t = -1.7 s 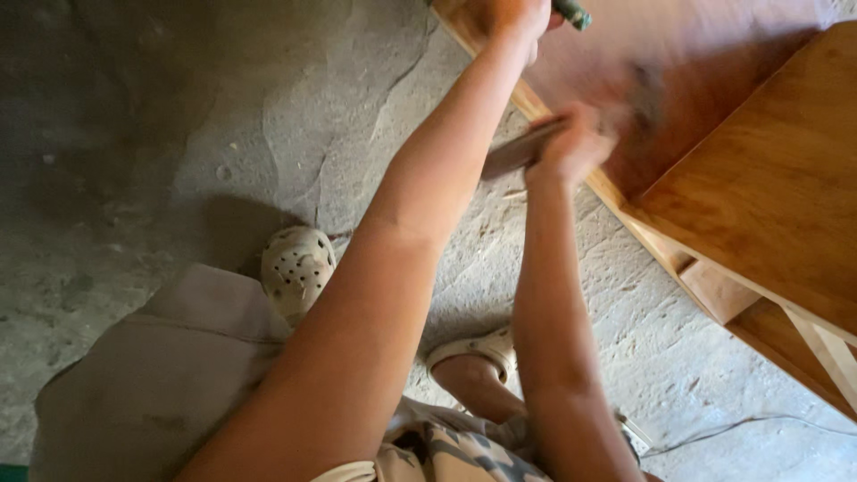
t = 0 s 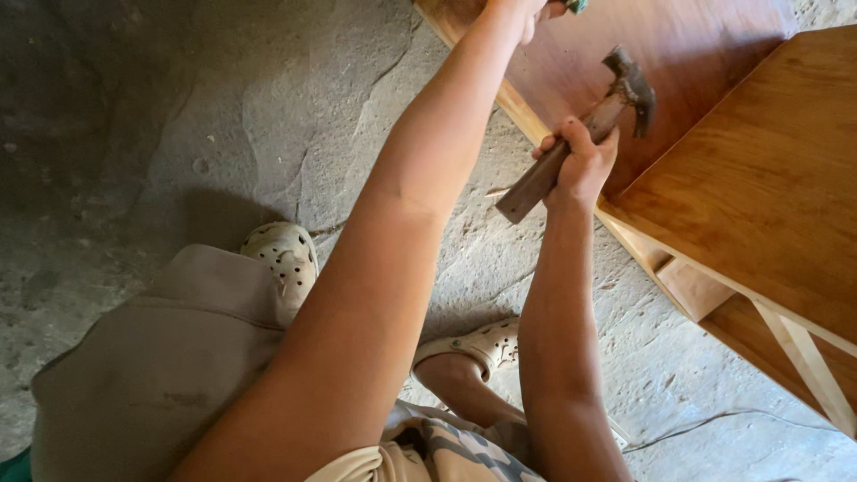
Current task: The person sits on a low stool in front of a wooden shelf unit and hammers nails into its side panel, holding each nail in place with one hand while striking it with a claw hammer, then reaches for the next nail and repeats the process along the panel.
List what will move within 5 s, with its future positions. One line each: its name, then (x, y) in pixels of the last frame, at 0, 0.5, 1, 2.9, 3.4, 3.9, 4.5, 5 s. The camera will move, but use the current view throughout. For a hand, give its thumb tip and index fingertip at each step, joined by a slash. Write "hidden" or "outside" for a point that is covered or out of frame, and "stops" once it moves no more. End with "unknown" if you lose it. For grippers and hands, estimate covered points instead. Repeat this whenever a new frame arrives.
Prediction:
claw hammer with wooden handle: (585, 137) (594, 98) (585, 145) (560, 114) (575, 139) (587, 131) (587, 131) (596, 114)
right hand: (571, 119)/(589, 114) (579, 79)/(589, 75) (576, 129)/(587, 113) (562, 100)/(570, 94) (559, 127)/(577, 114) (574, 119)/(592, 106) (571, 114)/(587, 111) (579, 93)/(610, 79)

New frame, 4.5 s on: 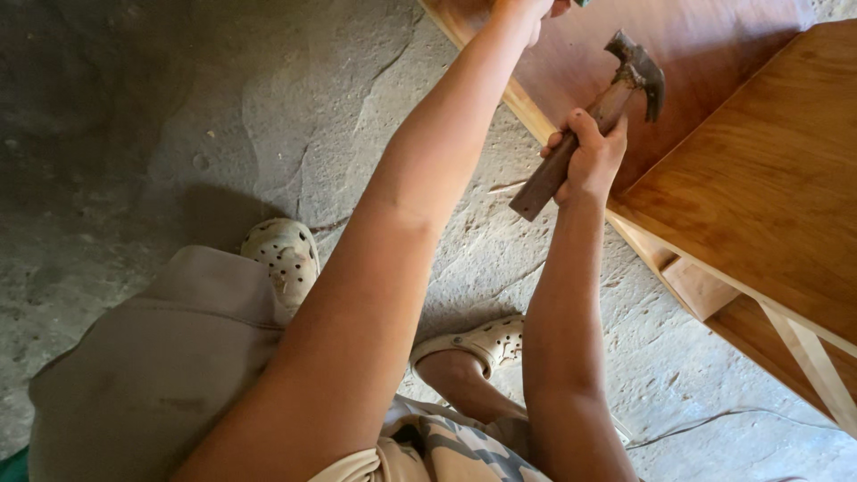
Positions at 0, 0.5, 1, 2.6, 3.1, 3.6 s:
claw hammer with wooden handle: (592, 127) (601, 110) (593, 99) (593, 128) (592, 91) (608, 129)
right hand: (577, 109)/(592, 107) (585, 88)/(616, 73) (576, 76)/(604, 73) (578, 114)/(591, 110) (573, 70)/(588, 65) (593, 120)/(605, 102)

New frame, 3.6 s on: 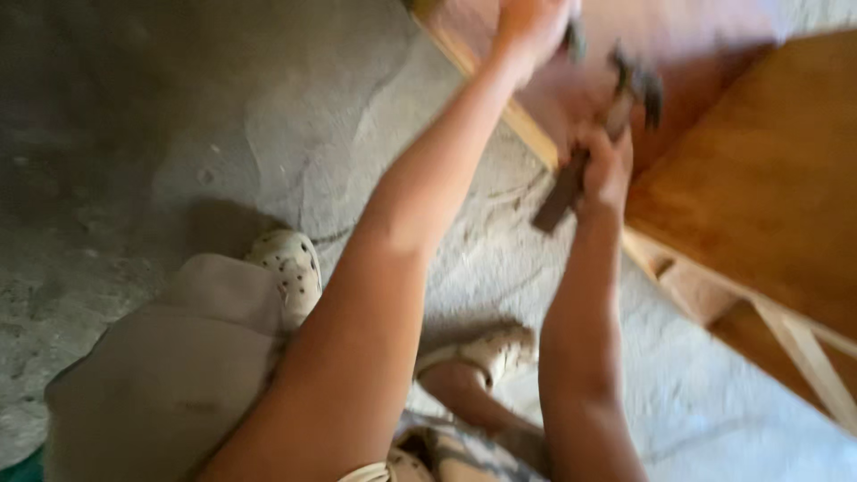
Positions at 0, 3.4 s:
claw hammer with wooden handle: (600, 141) (550, 214)
right hand: (585, 132)/(596, 114) outside

